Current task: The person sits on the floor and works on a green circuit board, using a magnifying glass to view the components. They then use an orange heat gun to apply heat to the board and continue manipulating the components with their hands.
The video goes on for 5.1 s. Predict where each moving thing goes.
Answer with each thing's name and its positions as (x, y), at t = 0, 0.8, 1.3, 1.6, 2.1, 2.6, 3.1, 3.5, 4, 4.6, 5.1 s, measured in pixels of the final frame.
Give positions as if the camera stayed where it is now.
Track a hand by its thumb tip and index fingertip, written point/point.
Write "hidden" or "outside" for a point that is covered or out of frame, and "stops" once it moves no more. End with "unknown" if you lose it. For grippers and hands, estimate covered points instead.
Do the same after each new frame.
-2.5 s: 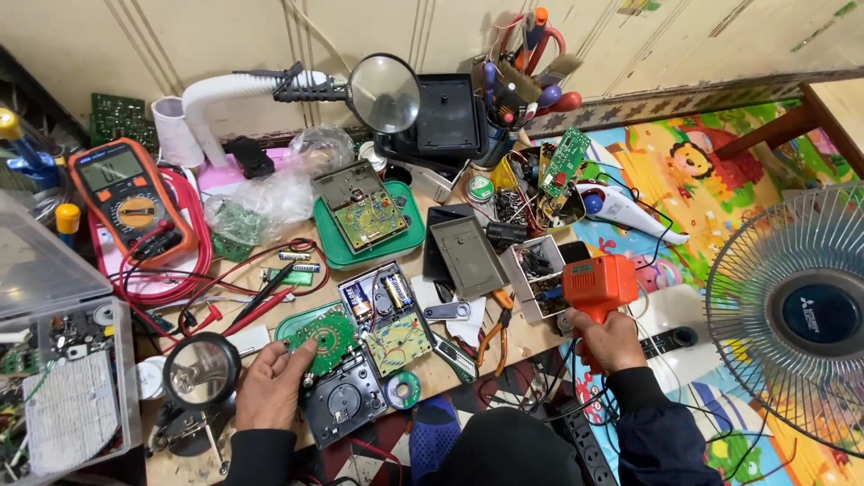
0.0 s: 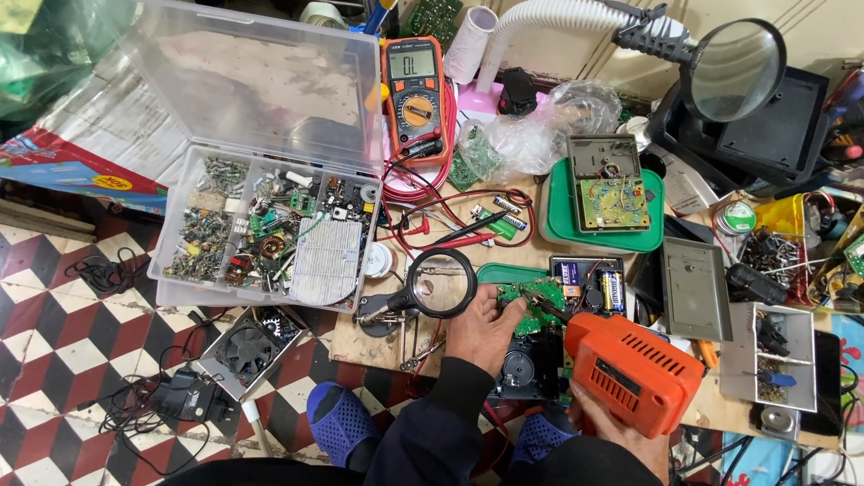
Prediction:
orange soldering gun: hidden (631, 372) (694, 394) (739, 409) (825, 439) (859, 394) (804, 354) (794, 353) stops
green and yellow circuit board: (532, 305) (531, 305) (532, 304) (531, 306) (530, 306) (528, 303) (527, 305) (531, 309) (531, 315) (523, 311) (542, 339)
left hand: (522, 301)/(501, 287) (521, 301)/(500, 284) (514, 304)/(505, 296) (519, 304)/(506, 295) (520, 304)/(500, 288) (527, 300)/(496, 284) (522, 303)/(501, 294) (523, 307)/(501, 287) (522, 313)/(507, 305) (520, 310)/(510, 300) (528, 350)/(526, 332)

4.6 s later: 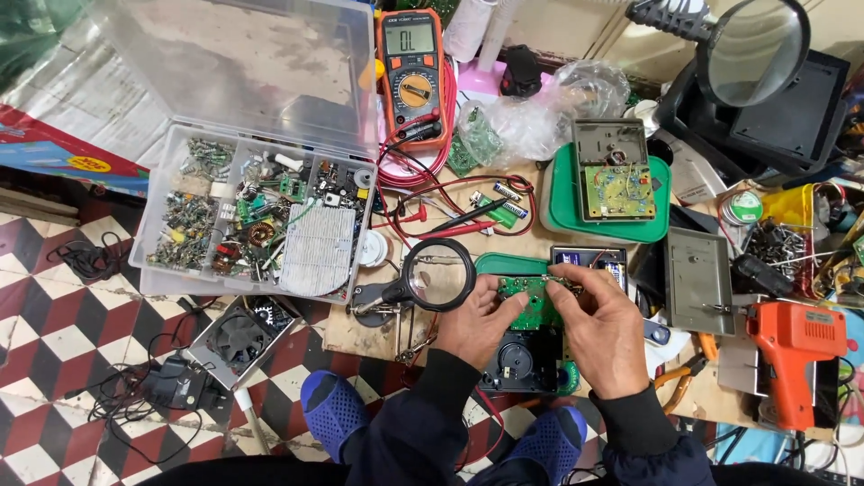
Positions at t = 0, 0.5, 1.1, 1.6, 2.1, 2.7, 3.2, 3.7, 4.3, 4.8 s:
green and yellow circuit board: (527, 301) (547, 331) (525, 375) (528, 371) (526, 372) (526, 369) stops
left hand: (524, 300)/(513, 289) (533, 342)/(531, 324) (490, 416)/(488, 388) (499, 397)/(505, 387) (499, 394)/(504, 385) (502, 393)/(505, 384) stops
right hand: (555, 290)/(554, 272) (569, 350)/(560, 327) (542, 419)/(541, 400) (538, 421)/(541, 397) (535, 423)/(531, 393) (544, 420)/(540, 391) (545, 414)/(543, 384) (538, 408)/(533, 382) stops

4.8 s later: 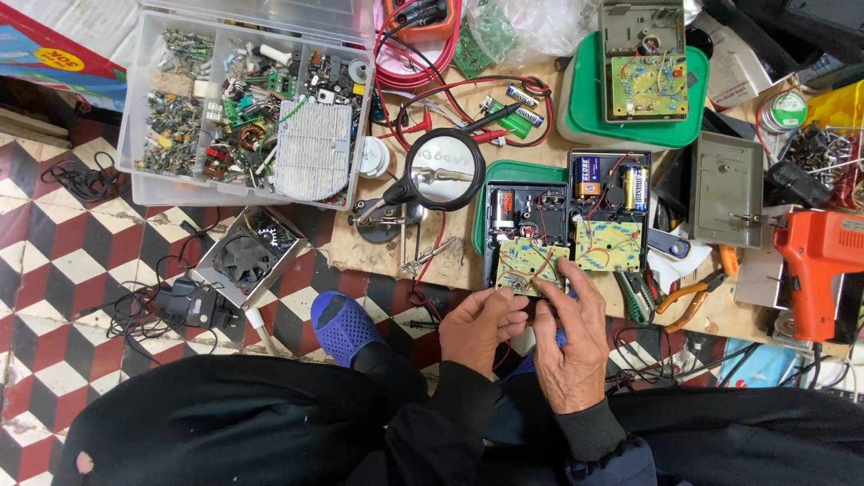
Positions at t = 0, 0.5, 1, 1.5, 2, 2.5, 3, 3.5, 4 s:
right hand: (544, 310)/(538, 282) (540, 313)/(536, 284) (532, 310)/(523, 280) (531, 312)/(521, 280) (530, 307)/(521, 277) (535, 311)/(523, 280) (531, 311)/(520, 280) (560, 308)/(557, 276) (576, 306)/(571, 288)

